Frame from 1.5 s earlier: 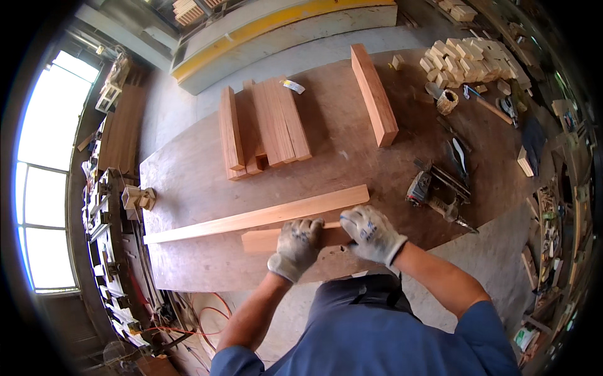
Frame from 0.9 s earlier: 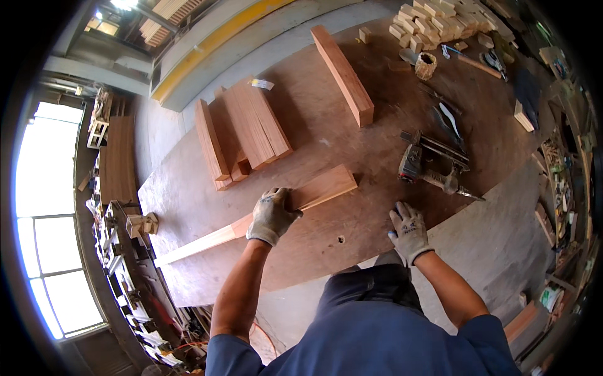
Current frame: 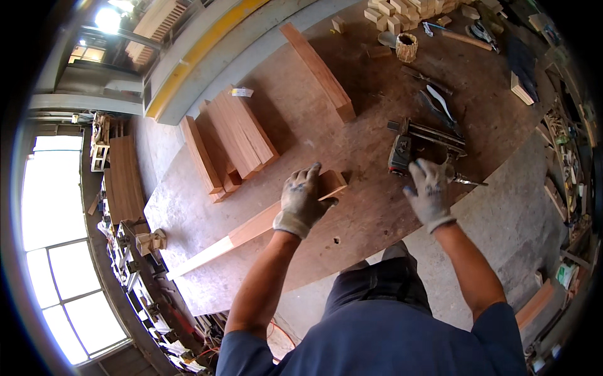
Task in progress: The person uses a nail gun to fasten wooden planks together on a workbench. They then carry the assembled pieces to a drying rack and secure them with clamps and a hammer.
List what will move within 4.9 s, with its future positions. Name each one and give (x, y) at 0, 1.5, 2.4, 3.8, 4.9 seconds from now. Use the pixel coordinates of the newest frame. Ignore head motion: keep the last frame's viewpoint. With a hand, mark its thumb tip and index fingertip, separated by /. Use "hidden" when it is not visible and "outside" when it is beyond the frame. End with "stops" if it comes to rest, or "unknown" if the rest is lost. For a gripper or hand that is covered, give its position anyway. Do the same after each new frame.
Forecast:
short wooden plank: (285, 209) (285, 209) (285, 209) (289, 204) (299, 198)
pneumatic nail gun: (417, 153) (377, 164) (375, 161) (330, 170) (203, 213)
left hand: (333, 200)/(318, 165) (336, 191)/(329, 176) (336, 191)/(330, 176) (283, 208)/(275, 191) (289, 198)/(292, 194)
right hand: (408, 191)/(413, 163) (381, 176)/(374, 170) (373, 175)/(370, 169) (337, 196)/(331, 174) (205, 223)/(210, 212)

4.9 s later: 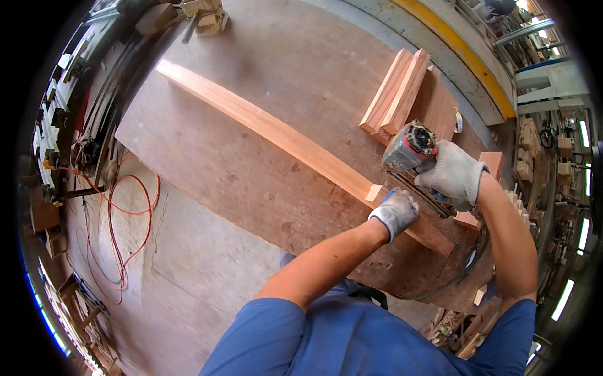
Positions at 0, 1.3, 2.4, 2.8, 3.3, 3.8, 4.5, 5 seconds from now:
short wooden plank: (415, 222) (417, 224) (418, 222) (415, 221) (406, 218) (393, 212) (380, 201) (395, 214)
long wooden plank: (301, 148) (301, 148) (301, 148) (301, 148) (320, 159) (311, 159) (293, 141) (284, 164)
pneumatic nail gun: (416, 158) (377, 166) (378, 163) (398, 160) (477, 267) (432, 267) (447, 285) hidden
left hand: (409, 212)/(408, 210) (413, 212)/(413, 209) (412, 212)/(412, 208) (411, 214)/(411, 209) (384, 210)/(399, 197) (365, 192)/(371, 185) (329, 187)/(353, 154) (316, 176)/(312, 173)
right hand: (423, 178)/(423, 171) (395, 181)/(406, 168) (398, 176)/(407, 166) (415, 178)/(419, 168) (469, 277)/(472, 271) (425, 273)/(431, 269) (407, 240)/(427, 219) (411, 237)/(423, 220)

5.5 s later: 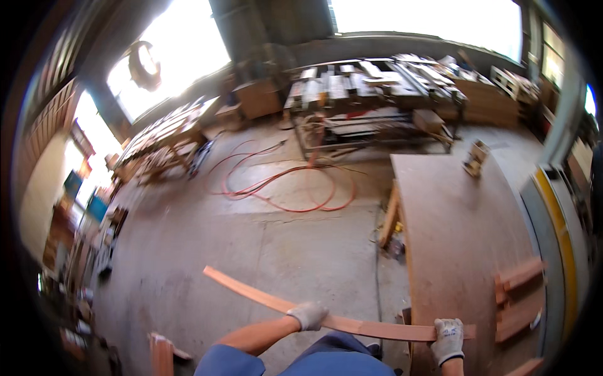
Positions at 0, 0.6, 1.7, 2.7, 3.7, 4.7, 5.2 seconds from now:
short wooden plank: (419, 333) (259, 276) (176, 290) (146, 237) (131, 221) (121, 164) (135, 136)
long wooden plank: (316, 318) (229, 347) (182, 286) (147, 234) (131, 216) (115, 176) (121, 154)
left hand: (319, 323)/(322, 317) (243, 349)/(237, 345) (192, 281)/(190, 288) (156, 240)/(155, 245) (139, 226)/(138, 230) (117, 181)/(114, 183) (119, 157)/(118, 154)
right hand: (432, 340)/(436, 326) (304, 276)/(306, 261) (205, 212)/(210, 210) (173, 192)/(177, 192) (161, 187)/(165, 187) (132, 163)/(133, 161) (136, 155)/(138, 154)

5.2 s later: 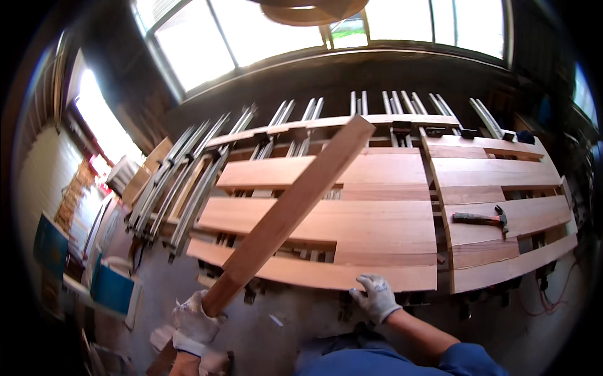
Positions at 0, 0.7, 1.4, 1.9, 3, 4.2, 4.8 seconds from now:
short wooden plank: (316, 179) (371, 148) (385, 136) (388, 143) stops
long wooden plank: (226, 287) (293, 155) (322, 142) (330, 145) (336, 144) stops
left hand: (223, 315)/(208, 296) (285, 157)/(287, 152) (318, 142)/(321, 138) (323, 146)/(327, 139) (327, 157)/(336, 137) (385, 152)/(379, 136) (406, 165)/(403, 150)
right hand: (353, 292)/(360, 280) (344, 288)/(357, 278) (338, 294)/(354, 282) (336, 296)/(353, 284) (336, 294)/(351, 283) stops

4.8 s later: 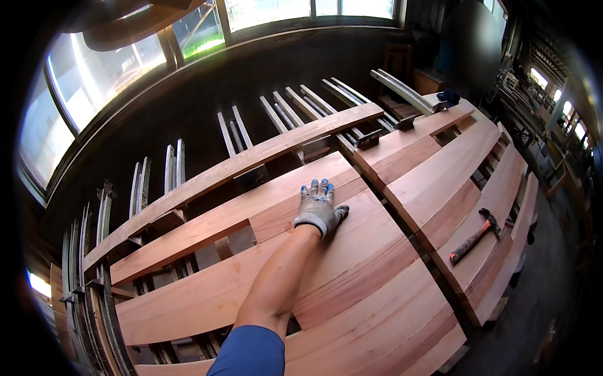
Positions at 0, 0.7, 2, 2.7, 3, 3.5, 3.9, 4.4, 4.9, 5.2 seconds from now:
short wooden plank: (300, 185) (296, 183) (296, 184) (291, 179) (289, 177) (287, 180) (287, 179) (284, 178) (293, 179) (299, 180)
left hand: (345, 207)/(329, 184) (348, 196)/(334, 173) (236, 220)/(237, 199) (232, 204)/(226, 182) (322, 178)/(315, 146) (340, 168)/(332, 145) (337, 169)/(333, 147) (316, 176)/(316, 144) (215, 229)/(210, 200) (219, 227)/(217, 211)
right hand: outside (449, 289)/(466, 273) (461, 241)/(480, 244) stops

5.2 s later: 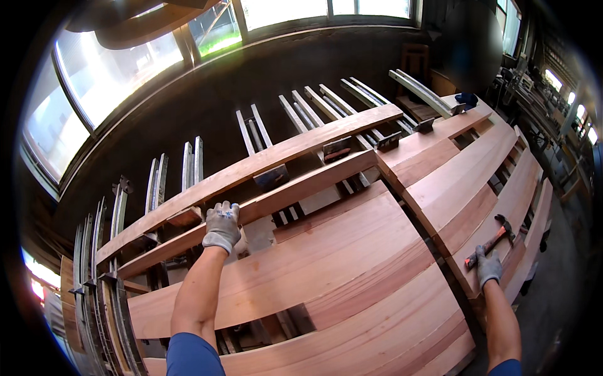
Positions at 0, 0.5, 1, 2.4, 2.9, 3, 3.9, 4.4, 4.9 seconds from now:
left hand: (237, 225)/(235, 210) (242, 231)/(248, 198) (241, 231)/(251, 197) (243, 229)/(254, 199) (295, 248)/(288, 222) (342, 271)/(332, 243) (420, 313)/(409, 291) (426, 313)/(410, 291) (426, 312)/(411, 290)
right hand: (477, 248)/(495, 251) (478, 248)/(496, 251) (480, 249)/(497, 252) (480, 246)/(493, 251) (474, 244)/(489, 249) (475, 244)/(484, 247) (442, 360)/(432, 368) (435, 363)/(431, 360) (439, 360)/(429, 364)

